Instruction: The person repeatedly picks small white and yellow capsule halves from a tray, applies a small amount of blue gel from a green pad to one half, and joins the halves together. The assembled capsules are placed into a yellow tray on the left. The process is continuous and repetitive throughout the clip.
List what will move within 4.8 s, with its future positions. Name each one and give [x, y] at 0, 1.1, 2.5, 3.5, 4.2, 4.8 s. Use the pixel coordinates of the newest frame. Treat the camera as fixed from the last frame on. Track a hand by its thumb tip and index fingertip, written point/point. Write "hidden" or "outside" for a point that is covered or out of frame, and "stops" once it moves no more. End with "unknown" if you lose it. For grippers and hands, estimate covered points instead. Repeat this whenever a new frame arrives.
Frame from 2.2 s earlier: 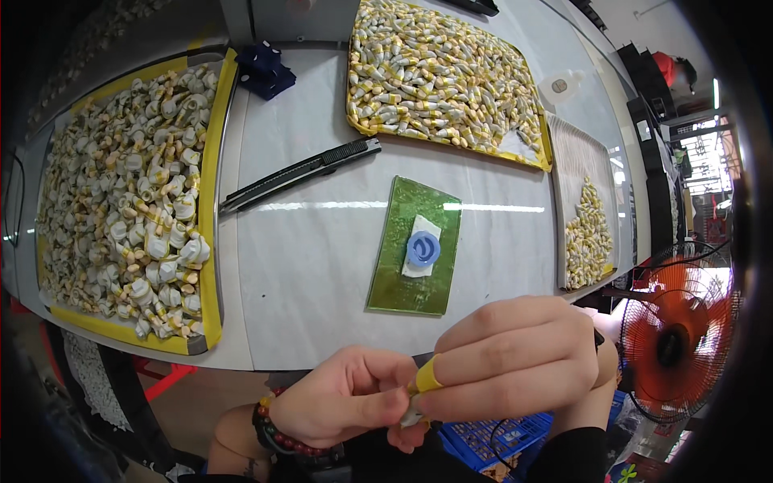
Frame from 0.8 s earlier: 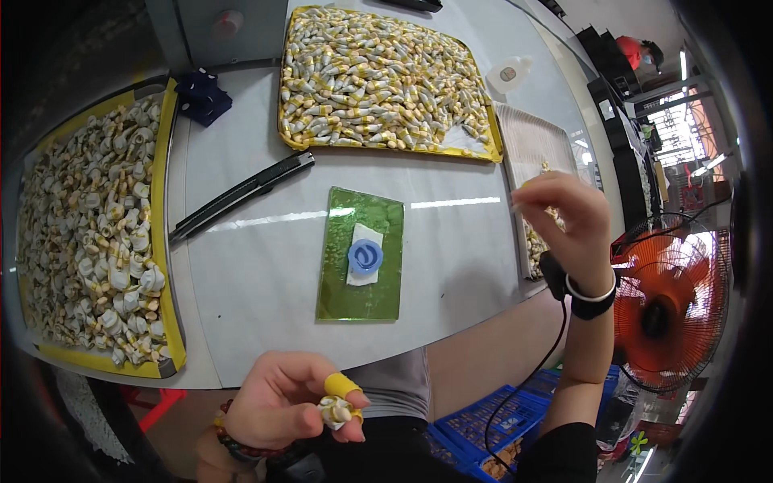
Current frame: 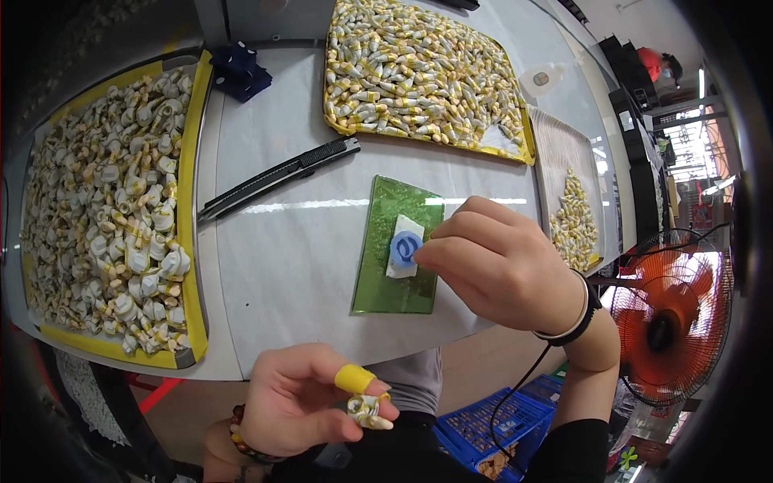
white and yellow molded body piece: [364, 409] [415, 432] [403, 421] hidden hidden hidden
small white and yellow capsule piece: [414, 257] [417, 419] [418, 427] hidden hidden hidden
left hand: [350, 433]/[364, 383] [414, 440]/[405, 413] [404, 433]/[407, 404] [81, 60]/[78, 50] outside [317, 481]/[367, 443]
right hand: [450, 271]/[439, 256] [424, 412]/[439, 411] [424, 422]/[420, 412] [547, 328]/[558, 316] [514, 139]/[517, 130] [525, 149]/[528, 141]

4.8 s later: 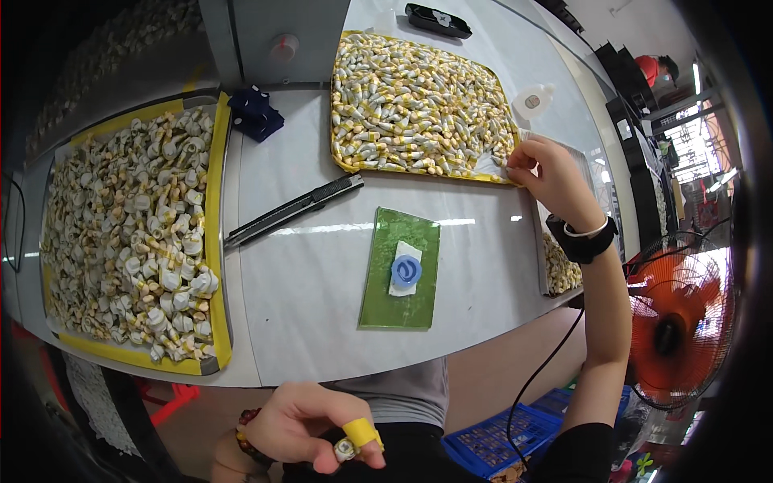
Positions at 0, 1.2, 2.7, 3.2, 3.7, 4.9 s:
white and yellow molded body piece: [345, 449] [385, 411] [391, 393] [384, 385] [378, 393] [370, 406]
long white and yellow capsule piece: [505, 167] [402, 404] [398, 398] [392, 381] [389, 405] [389, 417]
left hand: [325, 472]/[371, 440] [356, 399]/[396, 403] [365, 401]/[404, 374] [356, 381]/[400, 375] [361, 411]/[384, 368] [363, 431]/[374, 381]
right hand: [517, 171]/[519, 164] [444, 384]/[425, 371] [563, 214]/[559, 207] [563, 212]/[565, 209] [500, 266]/[494, 255] [452, 283]/[437, 272]

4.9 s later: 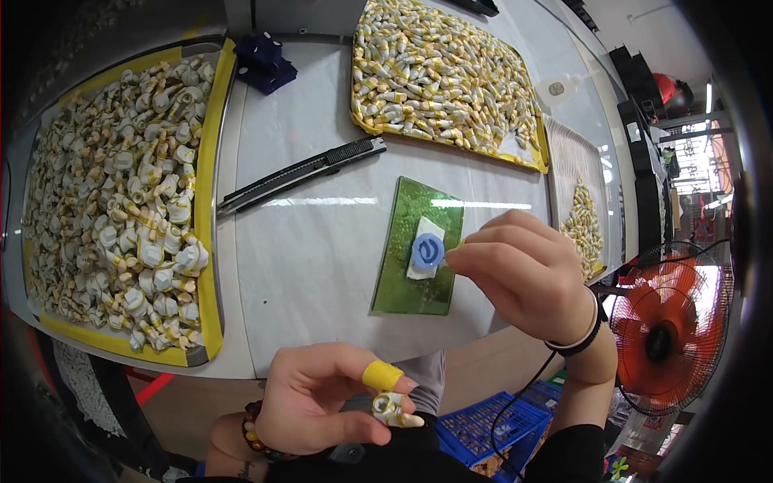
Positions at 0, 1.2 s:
white and yellow molded body piece: [389, 408] [422, 430]
long white and yellow capsule piece: [411, 420] [444, 435]
small white and yellow capsule piece: [443, 262] [430, 415]
left hand: [385, 438]/[391, 376] [413, 438]/[419, 405]
right hand: [477, 268]/[465, 255] [436, 406]/[459, 406]

